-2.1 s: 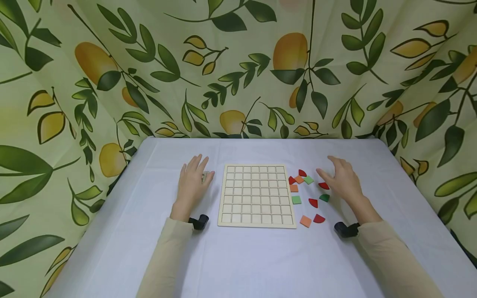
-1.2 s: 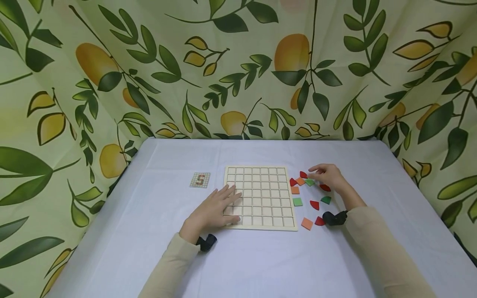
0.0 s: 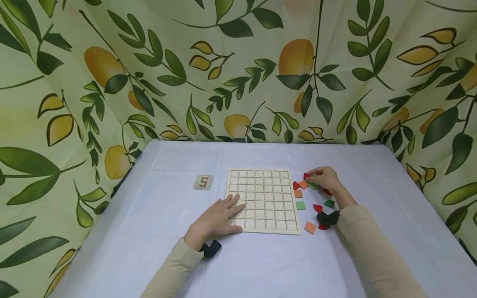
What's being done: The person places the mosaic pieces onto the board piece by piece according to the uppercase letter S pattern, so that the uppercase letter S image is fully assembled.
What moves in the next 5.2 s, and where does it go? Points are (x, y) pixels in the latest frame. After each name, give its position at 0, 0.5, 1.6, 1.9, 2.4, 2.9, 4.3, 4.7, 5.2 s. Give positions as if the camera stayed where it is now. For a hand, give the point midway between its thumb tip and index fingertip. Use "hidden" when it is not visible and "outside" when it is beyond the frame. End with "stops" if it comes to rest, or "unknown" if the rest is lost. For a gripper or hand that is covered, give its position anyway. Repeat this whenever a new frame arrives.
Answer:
red quarter-circle tile: (306, 176) (303, 176) (285, 177) (280, 178) (270, 180) stops
right hand: (311, 177) (308, 177) (289, 179) (283, 179) (273, 182) (271, 182) (284, 183) (290, 186) (298, 193)

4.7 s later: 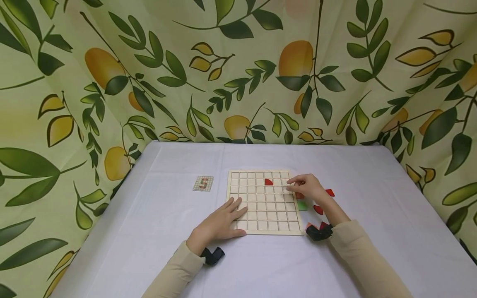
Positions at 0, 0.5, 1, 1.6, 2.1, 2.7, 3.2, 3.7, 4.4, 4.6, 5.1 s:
orange square tile: (300, 196) (300, 196) (299, 194) (299, 194) (300, 192) (295, 190) (289, 187) (284, 187) (275, 183) (273, 182) (266, 182)
right hand: (290, 186) (299, 194) (305, 196) (305, 198) (306, 196) (301, 192) (294, 190) (288, 189) (280, 184) (278, 184) (272, 184)

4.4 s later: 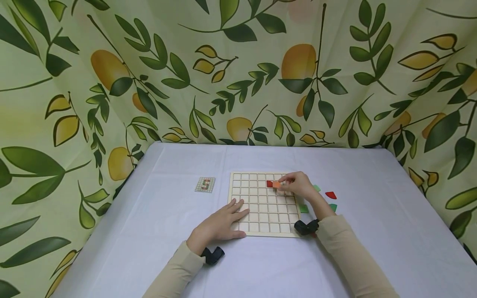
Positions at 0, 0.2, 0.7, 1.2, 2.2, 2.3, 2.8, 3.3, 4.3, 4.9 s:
orange square tile: (277, 185) (274, 184) (268, 184) (266, 183) (262, 183) stops
right hand: (281, 186) (280, 186) (273, 185) (271, 185) (266, 184) (267, 184) (279, 184) (290, 185) (302, 189) (303, 190)

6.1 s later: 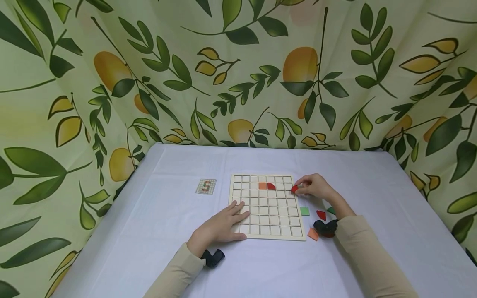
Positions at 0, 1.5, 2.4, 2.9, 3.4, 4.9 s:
red quarter-circle tile: (294, 189) (270, 185) (259, 184) (255, 185) stops
right hand: (299, 190) (274, 187) (262, 185) (258, 186) (257, 187) (275, 188)

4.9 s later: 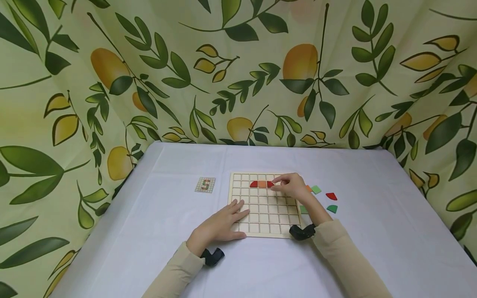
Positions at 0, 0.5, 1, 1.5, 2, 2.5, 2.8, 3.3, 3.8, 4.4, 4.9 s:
light green square tile: (303, 209) (303, 209) (303, 209) (303, 209) (305, 209) (305, 210) (305, 209) (304, 207) (294, 206) (282, 205) (273, 201)
right hand: (275, 186) (285, 192) (294, 200) (303, 206) (309, 213) (310, 213) (310, 213) (311, 211) (299, 209) (287, 208) (278, 203)

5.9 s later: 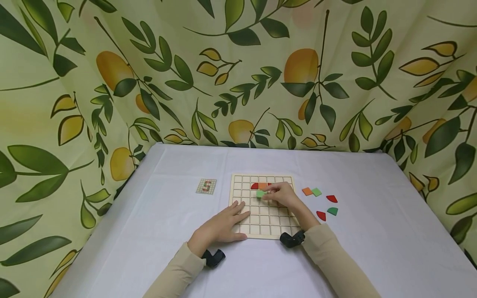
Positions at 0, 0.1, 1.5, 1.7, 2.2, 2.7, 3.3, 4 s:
right hand: (264, 196) (263, 196) (259, 194) (259, 194) (259, 193) (262, 195) (270, 200) (284, 205)

